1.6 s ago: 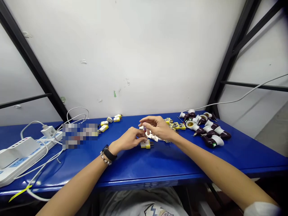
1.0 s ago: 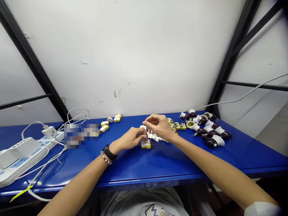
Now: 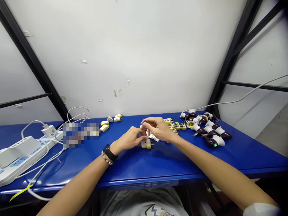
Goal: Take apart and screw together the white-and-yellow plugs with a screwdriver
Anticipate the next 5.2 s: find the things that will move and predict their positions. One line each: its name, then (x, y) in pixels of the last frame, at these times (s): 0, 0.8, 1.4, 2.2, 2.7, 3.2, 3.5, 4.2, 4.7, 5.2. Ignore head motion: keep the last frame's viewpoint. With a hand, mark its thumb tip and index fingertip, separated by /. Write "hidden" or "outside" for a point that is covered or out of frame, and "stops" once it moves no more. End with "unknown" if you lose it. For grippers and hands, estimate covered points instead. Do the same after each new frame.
white-and-yellow plug: (146, 144) (146, 144) (146, 144) (146, 143) (146, 143) (158, 120) (165, 124) hidden hidden hidden
white-and-yellow plug: (104, 127) (104, 127) (104, 127) (104, 127) (104, 127) (110, 131) (113, 132) (144, 145) stops
white plug cover: hidden hidden hidden (144, 140) (145, 131) (144, 132) (144, 132) hidden hidden hidden
left hand: (147, 137)/(147, 138) (149, 137)/(147, 138) (148, 141)/(149, 138) (134, 131)/(139, 128) (126, 123)/(128, 121) unknown
right hand: (142, 124)/(142, 127) (142, 124)/(140, 124) (147, 116)/(145, 118) (143, 143)/(146, 142) (146, 133)/(146, 128) (156, 123)/(156, 121) (162, 120)/(165, 117) (147, 116)/(149, 125) (142, 125)/(145, 132) (141, 128)/(141, 131)

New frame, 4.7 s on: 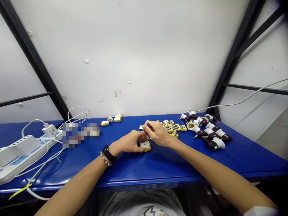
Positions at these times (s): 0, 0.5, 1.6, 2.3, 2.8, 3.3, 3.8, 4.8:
white-and-yellow plug: (146, 146) (146, 146) (146, 146) (146, 146) (146, 147) (146, 147) (146, 147) (160, 122)
left hand: (146, 151)/(145, 143) (147, 141)/(146, 144) (149, 140)/(146, 140) (150, 140)/(146, 138) (148, 140)/(149, 136) (134, 134)/(134, 133) (134, 132)/(134, 132) unknown
right hand: (142, 126)/(145, 133) (141, 129)/(141, 132) (142, 126)/(141, 128) (141, 126)/(139, 125) (144, 122)/(142, 123) (149, 119)/(146, 122) (142, 140)/(146, 138) (158, 126)/(158, 123)

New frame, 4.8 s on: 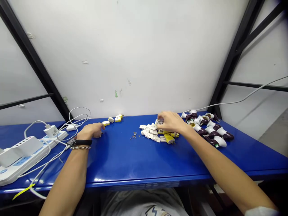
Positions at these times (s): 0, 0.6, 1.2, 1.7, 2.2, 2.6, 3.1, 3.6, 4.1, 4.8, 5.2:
small screwdriver: hidden (164, 111) (146, 131) (146, 133) (147, 132) (146, 132) (146, 132) (146, 132) (146, 131) (148, 129) (149, 126)
white-and-yellow plug: hidden (104, 136) (143, 146) (146, 146) (146, 146) (146, 147) (145, 146) (147, 145) stops
right hand: (159, 125)/(158, 122) (158, 111)/(157, 113) (144, 121)/(144, 125) (143, 126)/(142, 128) (142, 127)/(138, 126) (142, 126)/(140, 129) (143, 127)/(138, 126) (142, 129)/(141, 129) (143, 125)/(140, 127) (141, 128)/(137, 126) (141, 128)/(139, 123)

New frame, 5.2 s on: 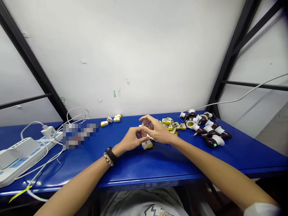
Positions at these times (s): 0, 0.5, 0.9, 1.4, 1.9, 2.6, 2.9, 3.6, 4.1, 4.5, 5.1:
small screwdriver: (148, 126) (149, 130) (151, 126) (150, 127) hidden hidden hidden hidden (160, 114) (149, 130) (150, 131)
white-and-yellow plug: (147, 145) (148, 143) (147, 145) (147, 145) (147, 145) (147, 144) (148, 145) (166, 122) hidden hidden hidden
white-and-yellow plug: (104, 124) (104, 124) (104, 124) (104, 124) (104, 124) (107, 124) (108, 124) (118, 134) (144, 144) (145, 144) (151, 148)
white plug cover: hidden (147, 142) (140, 134) (133, 133) (144, 127) hidden hidden hidden hidden hidden hidden
left hand: (151, 138)/(146, 138) (148, 147)/(148, 141) (141, 136)/(142, 134) (134, 128)/(134, 132) (142, 126)/(144, 126) (111, 120)/(110, 115) (109, 125)/(109, 122) (121, 139)/(119, 135) (148, 152)/(145, 142) (150, 151)/(147, 142) (148, 152)/(151, 144)
right hand: (140, 127)/(139, 123) (144, 120)/(145, 123) (148, 114)/(149, 119) (146, 116)/(147, 121) (144, 126)/(147, 132) (147, 152)/(146, 145) (147, 149)/(149, 146) (164, 126)/(165, 122) (152, 110)/(158, 122) (142, 122)/(151, 131) (143, 121)/(149, 131)

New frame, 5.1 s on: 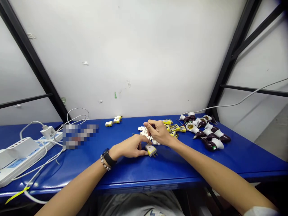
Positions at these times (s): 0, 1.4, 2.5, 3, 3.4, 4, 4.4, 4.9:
small screwdriver: (151, 133) (148, 132) (149, 130) (150, 127) (150, 127) (153, 128) (154, 129) hidden
white-and-yellow plug: (151, 150) (149, 146) (150, 146) (150, 146) (149, 146) (148, 145) (142, 142) (146, 145)
left hand: (148, 154)/(151, 146) (149, 140)/(149, 142) (152, 138)/(151, 141) (154, 139)/(151, 138) (153, 139)/(149, 137) (149, 150)/(149, 144) (143, 144)/(143, 139) (144, 147)/(146, 142)
right hand: (144, 123)/(150, 133) (144, 125)/(144, 132) (146, 124)/(141, 126) (144, 126)/(142, 127) (143, 126)/(142, 128) (150, 115)/(150, 120) (151, 115)/(151, 120) (147, 154)/(152, 147)

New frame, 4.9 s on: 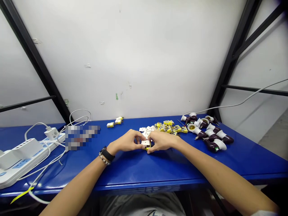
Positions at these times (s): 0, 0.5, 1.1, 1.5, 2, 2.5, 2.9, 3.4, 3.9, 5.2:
small screwdriver: hidden hidden hidden hidden (168, 116) (153, 135) (150, 136) (148, 137) stops
white-and-yellow plug: (147, 146) (149, 146) (166, 121) (167, 122) (166, 123) hidden hidden hidden hidden hidden
white-and-yellow plug: (110, 125) (110, 125) (110, 125) (113, 124) (116, 127) (148, 149) (147, 152) (147, 151) (146, 152) (145, 154)
white plug cover: (145, 143) (134, 139) (143, 130) hidden hidden hidden hidden hidden hidden hidden
left hand: (145, 148)/(147, 143) (137, 135)/(133, 139) (143, 131)/(144, 129) (116, 124)/(115, 118) (118, 127)/(116, 126) (148, 154)/(151, 146) (145, 156)/(143, 151) (148, 154)/(144, 148) (149, 147)/(147, 149) (149, 144)/(149, 145)
right hand: (148, 155)/(153, 148) (151, 155)/(153, 146) (166, 123)/(169, 118) (165, 121)/(168, 119) (164, 105)/(163, 113) (147, 122)/(152, 133) (144, 127)/(148, 137) (142, 131)/(147, 139) (141, 130)/(144, 133) (143, 128)/(139, 131)

